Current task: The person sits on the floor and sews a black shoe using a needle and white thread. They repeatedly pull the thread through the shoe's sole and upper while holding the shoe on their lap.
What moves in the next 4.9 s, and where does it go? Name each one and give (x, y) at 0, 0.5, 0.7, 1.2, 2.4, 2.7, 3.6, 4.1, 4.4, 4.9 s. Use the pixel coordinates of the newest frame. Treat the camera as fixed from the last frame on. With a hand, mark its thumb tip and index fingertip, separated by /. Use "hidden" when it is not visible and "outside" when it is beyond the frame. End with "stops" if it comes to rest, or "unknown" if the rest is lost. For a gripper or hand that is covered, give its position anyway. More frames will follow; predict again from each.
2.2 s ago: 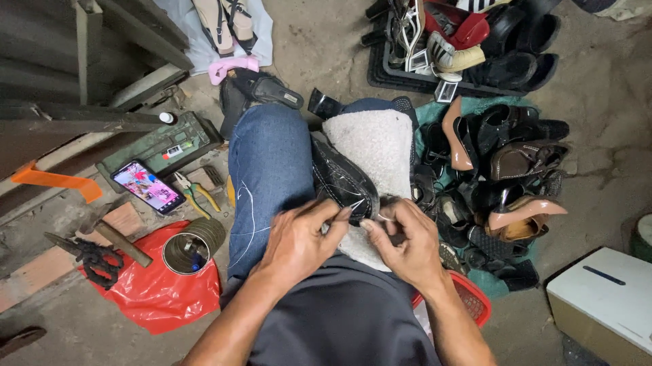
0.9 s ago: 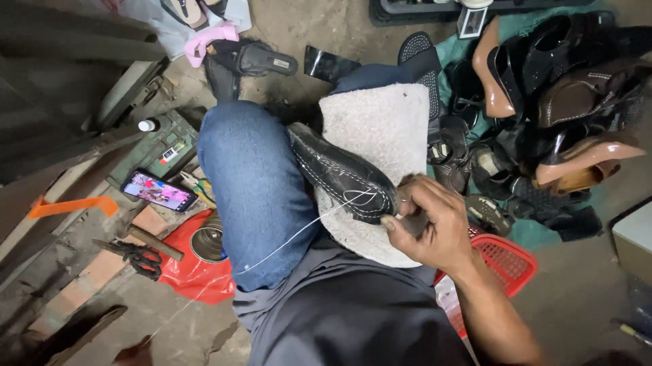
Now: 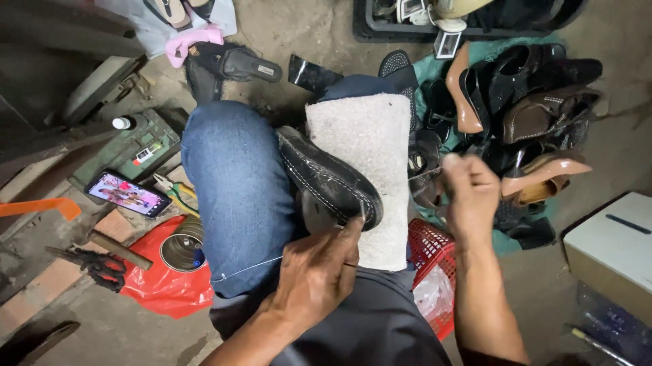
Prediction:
black shoe with white stitching: (331, 178) (330, 177) (331, 176) (333, 176) (341, 182) (343, 182) (332, 173) (296, 196) (299, 198) (303, 194)
sewing awl needle: (351, 265) (359, 266) (364, 265) (373, 255) (390, 188) (393, 188) hidden hidden (296, 220) (298, 220)
white thread: (250, 267) (250, 267) (246, 266) (249, 268) (245, 275) (245, 275) hidden hidden (320, 225) (321, 220)
left hand: (341, 251)/(360, 218) (348, 247)/(362, 216) (347, 249)/(366, 215) (354, 249)/(372, 209) (358, 224)/(385, 193) (359, 229)/(384, 194) (331, 226)/(352, 194) (270, 236)/(282, 218) (284, 233)/(279, 237) (299, 238)/(287, 225)
right hand: (439, 165)/(441, 186) (380, 212)/(380, 201) (455, 220)/(446, 245) (379, 222)/(404, 220) (420, 192)/(418, 212) (404, 197)/(413, 209) (362, 212)/(374, 197) (392, 187)/(395, 177) (338, 242)/(330, 236) (332, 238)/(326, 209)

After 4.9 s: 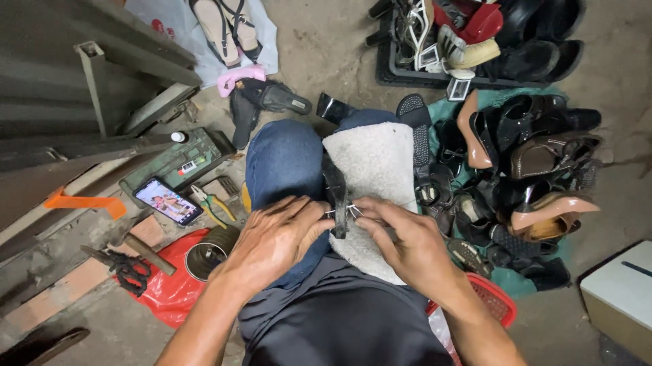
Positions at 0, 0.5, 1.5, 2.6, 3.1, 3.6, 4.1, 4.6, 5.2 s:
black shoe with white stitching: (335, 193) (333, 196) (333, 196) (352, 187) (356, 189) (355, 188) stops
sewing awl needle: (332, 211) (266, 234) (267, 250) (361, 222) (306, 272) (300, 257) (294, 243) (377, 250) (386, 247)
white thread: (352, 211) (302, 220) (308, 220) (367, 206) (356, 217) (289, 261) (335, 216) (279, 254) (285, 249)
left hand: (332, 226)/(322, 216) (285, 242)/(259, 240) (291, 244)/(275, 265) (361, 215)/(352, 226) (326, 276)/(312, 278) outside/(142, 345) (303, 234)/(299, 208) (354, 237)/(379, 208) (363, 237)/(384, 203)
right hand: (360, 228)/(357, 202) (372, 239)/(357, 233) (363, 245)/(381, 195) (380, 216)/(384, 215) (383, 215)/(392, 214) (384, 214)/(392, 205) (383, 213)/(393, 210) (440, 188)/(443, 207) (415, 230)/(418, 188)

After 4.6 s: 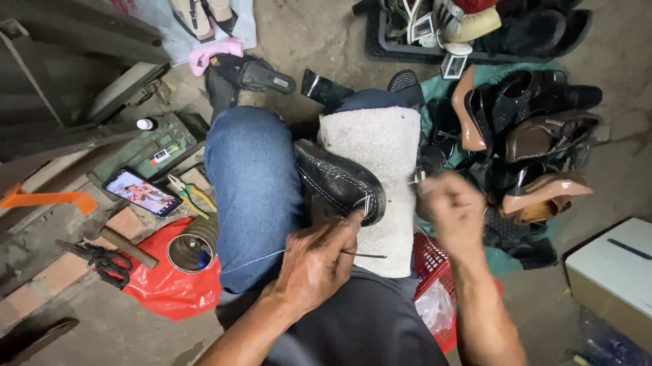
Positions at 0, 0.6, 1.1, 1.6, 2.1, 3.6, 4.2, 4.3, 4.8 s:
black shoe with white stitching: (339, 181) (342, 180) (345, 176) (373, 195) (374, 194) (337, 187) (317, 232) (318, 241) (328, 226)
sewing awl needle: (361, 255) (371, 251) (369, 228) (392, 194) (402, 191) hidden hidden (326, 209) (320, 196)
white thread: (255, 261) (259, 260) (255, 260) (255, 260) (255, 260) hidden hidden (341, 202) (366, 182)
left hand: (337, 240)/(363, 211) (346, 239)/(369, 205) (358, 211)/(371, 213) (362, 231)/(380, 198) (370, 222)/(396, 194) (327, 197)/(348, 165) (302, 218)/(304, 220) (302, 226)/(302, 229) (311, 202)/(303, 216)
right hand: (431, 184)/(433, 205) (402, 234)/(407, 188) (374, 214)/(396, 225) (421, 189)/(429, 211) (414, 195)/(417, 210) (345, 196)/(370, 185) (355, 210)/(351, 187) (350, 225)/(342, 214) (432, 171)/(414, 165)

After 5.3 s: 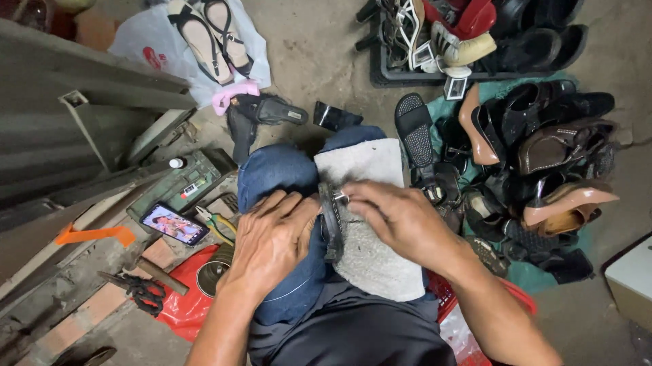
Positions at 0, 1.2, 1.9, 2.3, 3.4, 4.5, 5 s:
black shoe with white stitching: (330, 221) (322, 228) (338, 214) (348, 219) stops
sewing awl needle: (328, 201) (259, 240) (327, 280) (342, 222) (305, 310) (342, 229) (374, 277)
white thread: (342, 197) (360, 212) (330, 233) (350, 223) (339, 241) (256, 278) (260, 273)
left hand: (311, 212)/(309, 227) (284, 233)/(279, 228) (324, 266)/(321, 281) (340, 235)/(331, 257) (321, 321)/(309, 321) (344, 243)/(338, 224) (353, 257)/(366, 228)
right hand: (355, 205)/(340, 188) (494, 259)/(479, 259) (353, 227)/(359, 217) (373, 227)/(382, 231) (378, 226)/(392, 231) (386, 228)/(397, 231) (445, 202)/(451, 196)

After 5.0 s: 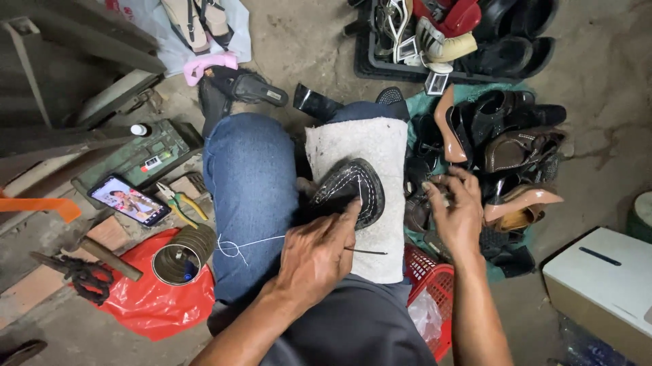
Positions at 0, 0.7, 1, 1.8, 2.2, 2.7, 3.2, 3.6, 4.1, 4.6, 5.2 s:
black shoe with white stitching: (344, 193) (347, 197) (347, 193) (356, 188) (358, 190) (358, 189) (330, 190) (325, 188) (325, 194) (318, 202) (326, 195)
sewing awl needle: (363, 251) (371, 255) (373, 253) (362, 189) (363, 180) (363, 181) hidden hidden hidden hidden (327, 170)
white thread: (239, 246) (242, 241) (241, 244) (241, 244) (241, 244) (241, 244) hidden hidden hidden hidden (310, 222)
left hand: (342, 232)/(358, 201) (346, 237)/(365, 200) (351, 236)/(368, 198) (337, 224)/(353, 192) (331, 216)/(356, 186) (332, 219)/(357, 186) (298, 213)/(321, 173) (297, 193)/(330, 167) (301, 191)/(335, 168) (283, 201)/(306, 177) (314, 179)/(297, 200)
right hand: (429, 186)/(434, 182) (450, 198)/(440, 213) (375, 224)/(390, 214) (383, 194)/(395, 208) (382, 193)/(391, 205) (377, 196)/(387, 201) (335, 189)/(351, 186) (340, 184)/(354, 181) (338, 192)/(356, 195) (389, 155)/(395, 142) (380, 152)/(380, 161)

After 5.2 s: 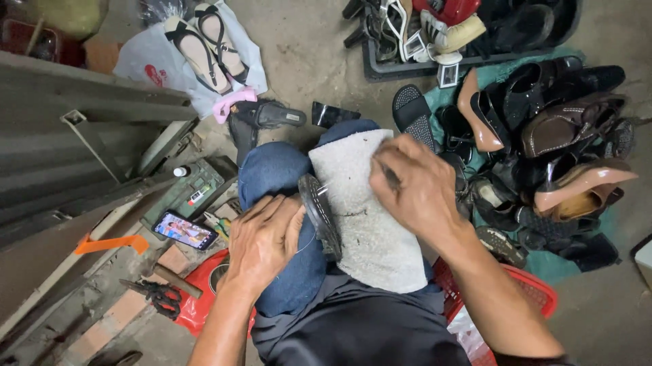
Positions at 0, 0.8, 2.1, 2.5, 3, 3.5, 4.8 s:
black shoe with white stitching: (321, 216) (320, 215) (310, 222) (322, 217) (335, 209) (332, 211) (325, 208)
sewing awl needle: (317, 193) (309, 200) (285, 229) (307, 236) (302, 244) (170, 359) (341, 255)
white thread: (306, 244) (333, 190) (285, 211) (299, 215) (314, 213) (282, 235) (252, 264)
left hand: (303, 204)/(293, 224) (303, 198)/(301, 210) (289, 229)/(297, 223) (299, 231)/(288, 250) (315, 242)/(312, 242) (183, 346)/(188, 354) (325, 244)/(336, 217)
right hand: (370, 167)/(373, 174) (346, 200)/(330, 172) (313, 236)/(320, 183) (330, 227)/(359, 224) (348, 223)/(379, 230) (349, 222)/(374, 225) (354, 198)/(347, 189)

